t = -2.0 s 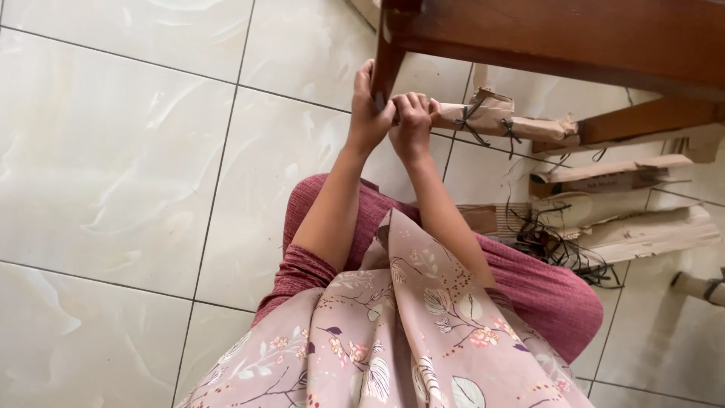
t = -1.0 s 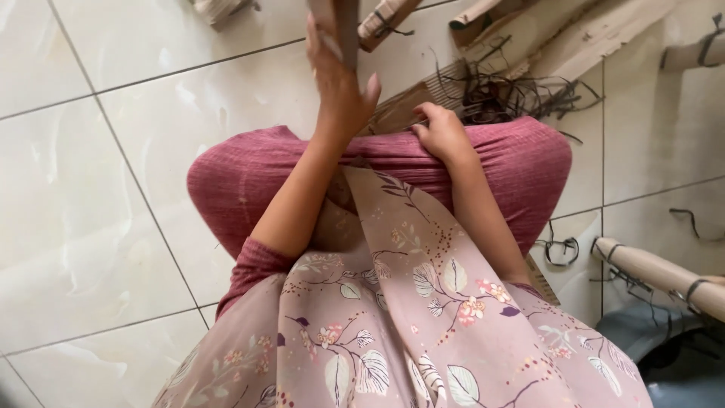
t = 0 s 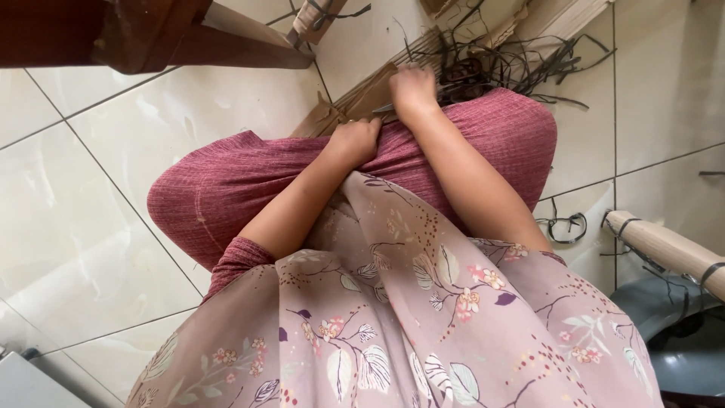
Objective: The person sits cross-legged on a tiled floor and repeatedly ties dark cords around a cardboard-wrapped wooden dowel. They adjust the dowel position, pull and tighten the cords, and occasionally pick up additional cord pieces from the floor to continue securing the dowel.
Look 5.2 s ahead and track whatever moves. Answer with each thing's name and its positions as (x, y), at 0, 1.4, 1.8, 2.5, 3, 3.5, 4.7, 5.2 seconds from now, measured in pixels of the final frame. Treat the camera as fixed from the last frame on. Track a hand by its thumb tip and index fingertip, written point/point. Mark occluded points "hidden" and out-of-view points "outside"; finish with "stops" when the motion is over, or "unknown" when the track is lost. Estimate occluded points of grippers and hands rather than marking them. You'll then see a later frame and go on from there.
narrow folded cardboard strip: (442, 6) outside (477, 53) (307, 169) (469, 56) (458, 10) (455, 49) (455, 49)
wide plain cardboard sheet: (561, 25) (561, 25) (561, 25) (561, 25) (561, 25) (561, 25) outside (428, 128)
cardboard strip with printed symbols: hidden hidden hidden hidden hidden hidden outside (530, 114)
left hand: (370, 137)/(373, 131) (393, 88)/(410, 51) (389, 132)/(412, 76) (290, 152)/(287, 165) (418, 136)/(410, 53) (432, 80)/(415, 13) (546, 15)/outside (384, 117)/(375, 114)
right hand: (405, 88)/(402, 89) (413, 59)/(424, 32) (397, 115)/(411, 117) (303, 180)/(331, 86) (425, 73)/(450, 58) (509, 78)/(521, 65) (531, 72)/(533, 70) (426, 118)/(428, 96)

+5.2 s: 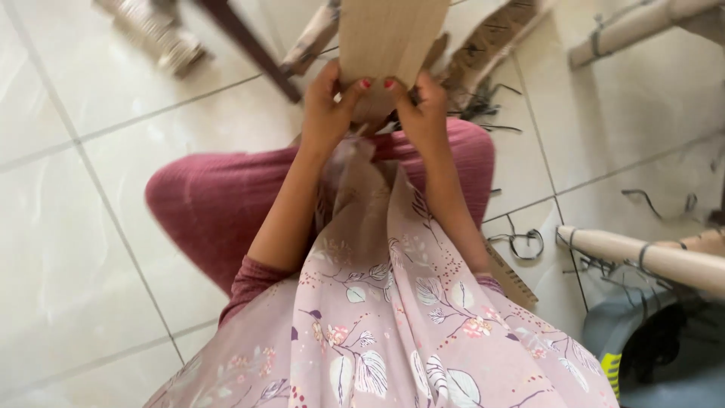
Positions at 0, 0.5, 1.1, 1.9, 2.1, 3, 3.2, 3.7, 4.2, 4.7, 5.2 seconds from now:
wide plain cardboard sheet: (387, 40) (240, 96) (252, 72) (202, 91) stops
black-handled scissors: hidden hidden hidden hidden hidden hidden hidden hidden (362, 91) (366, 83) (402, 82)
dark cord piece: hidden hidden hidden hidden hidden hidden hidden hidden hidden (353, 83) (373, 95)
left hand: (361, 83)/(354, 81) (244, 91)/(248, 95) (276, 75)/(249, 58) (346, 159)/(340, 132) (373, 169)/(375, 164) (368, 146)/(370, 141) (362, 146)/(365, 142) (346, 160)/(349, 161) (349, 146)/(355, 143) (369, 98)/(364, 94) (393, 102)/(388, 94)
right hand: (391, 80)/(392, 68) (285, 78)/(278, 74) (290, 74)/(296, 62) (394, 131)/(399, 125) (404, 127)/(406, 126) (402, 126)/(398, 124) (400, 130)/(400, 120) (381, 132)/(372, 121) (371, 110)/(383, 106) (392, 111)/(414, 81) (404, 113)/(415, 96)

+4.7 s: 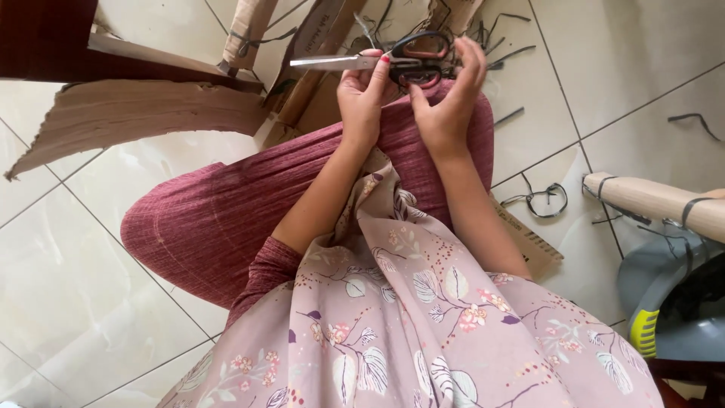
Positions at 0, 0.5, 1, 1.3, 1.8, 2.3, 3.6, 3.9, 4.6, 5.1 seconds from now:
wide plain cardboard sheet: (136, 113) (136, 113) (136, 113) (136, 113) (136, 113) (136, 113) (136, 113) (136, 113) (156, 38) (174, 28)
black-handled scissors: (385, 62) (438, 66) (558, 47) (518, 41) (430, 51) hidden (209, 126) stops
dark cord piece: (368, 40) (392, 67) (368, 45) (382, 39) (403, 36) (423, 68) (309, 95) (319, 89) (372, 90) (396, 15)
left hand: (387, 63)/(381, 55) (418, 78)/(413, 67) (385, 46)/(384, 40) (394, 39)/(400, 38) (417, 42)/(412, 3) (416, 80)/(426, 56) (308, 102)/(315, 110) (303, 100)/(307, 92) (261, 17)/(166, 17) (261, 23)/(188, 6)
right hand: (415, 84)/(449, 49) (430, 87)/(447, 68) (508, 70)/(522, 64) (460, 65)/(482, 52) (396, 17)/(414, 17) (414, 22)/(437, 25) (307, 109)/(299, 85) (327, 62)/(320, 64) (359, 52)/(360, 51) (398, 1)/(393, 4)

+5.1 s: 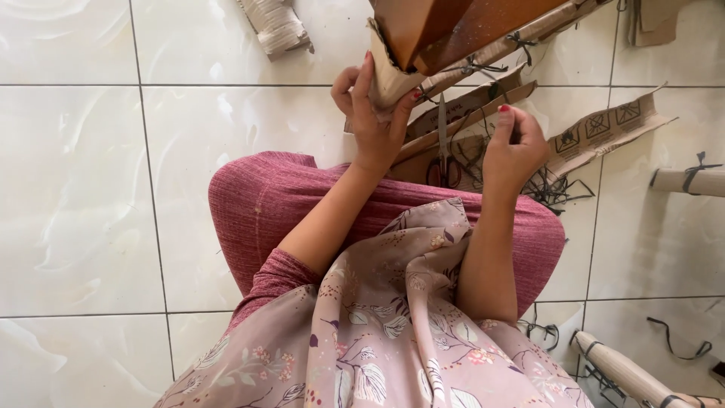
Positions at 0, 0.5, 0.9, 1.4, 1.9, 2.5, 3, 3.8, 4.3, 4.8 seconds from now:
wide plain cardboard sheet: (391, 77) (393, 78) (393, 81) (387, 83) (381, 79) (366, 83) stops
dark cord piece: (498, 119) (362, 46) (358, 32) (360, 53) (429, 77) (404, 93) (407, 111) (402, 90) (394, 77) (388, 80)
left hand: (407, 91)/(366, 62) (408, 99)/(369, 68) (382, 77)/(330, 22) (359, 60)/(370, 54) (364, 85)/(370, 78) (384, 104)/(393, 119) (408, 91)/(417, 95) (398, 97)/(384, 67) (402, 105)/(403, 100) (377, 81)/(380, 80)
right hand: (505, 111)/(498, 111) (449, 75)/(440, 88) (443, 78)/(432, 88) (438, 79)/(434, 64) (413, 82)/(451, 79) (419, 93)/(430, 92) (416, 116)/(414, 110) (428, 95)/(413, 92) (414, 99)/(407, 101) (410, 117)/(411, 121)

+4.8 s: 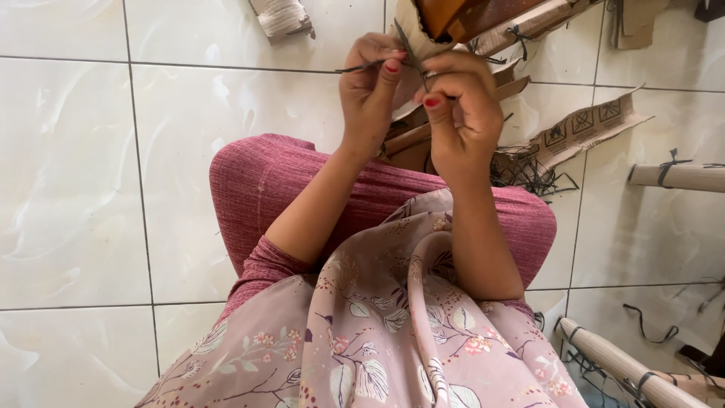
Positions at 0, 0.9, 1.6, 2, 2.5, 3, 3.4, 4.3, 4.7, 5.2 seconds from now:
dark cord piece: (408, 59) (428, 83) (408, 62) (409, 62) (403, 65) (408, 54) (410, 59) (410, 65) (414, 60) (415, 63)
left hand: (394, 61)/(397, 61) (422, 67)/(405, 62) (407, 57)/(415, 64) (398, 43)/(408, 44) (403, 70)/(363, 33) (403, 60)/(339, 11) (408, 74)/outside (398, 77)/(356, 74) (390, 58)/(360, 52) (402, 60)/(400, 65)
right hand: (433, 93)/(430, 100) (451, 86)/(445, 97) (429, 68)/(425, 69) (428, 72)/(421, 65) (433, 77)/(420, 62) (440, 78)/(419, 65) (432, 71)/(421, 68) (434, 72)/(436, 73) (455, 63)/(457, 68) (457, 67)/(450, 69)

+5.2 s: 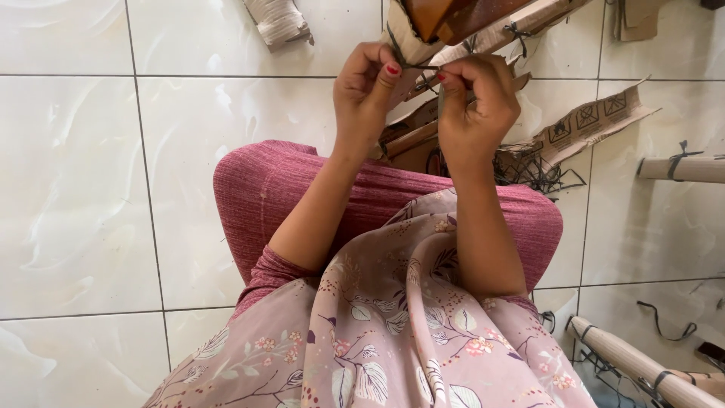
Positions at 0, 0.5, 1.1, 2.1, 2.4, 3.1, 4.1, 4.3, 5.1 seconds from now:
dark cord piece: hidden hidden hidden (476, 111) (476, 111) (459, 115) (462, 139) (431, 133) (421, 128)
left hand: (397, 62)/(395, 67) (397, 116)/(380, 111) (390, 161)/(371, 151) (412, 158)/(407, 143) (428, 160)/(431, 148) (454, 154)/(462, 154) (432, 115)/(437, 105) (410, 124)/(415, 113) (367, 95)/(374, 87)
right hand: (452, 67)/(445, 70) (490, 104)/(500, 84) (450, 122)/(453, 130) (433, 131)/(428, 135) (469, 152)/(464, 149) (485, 125)/(481, 129) (479, 156)/(472, 154) (455, 143)/(457, 129) (464, 148)/(465, 147)

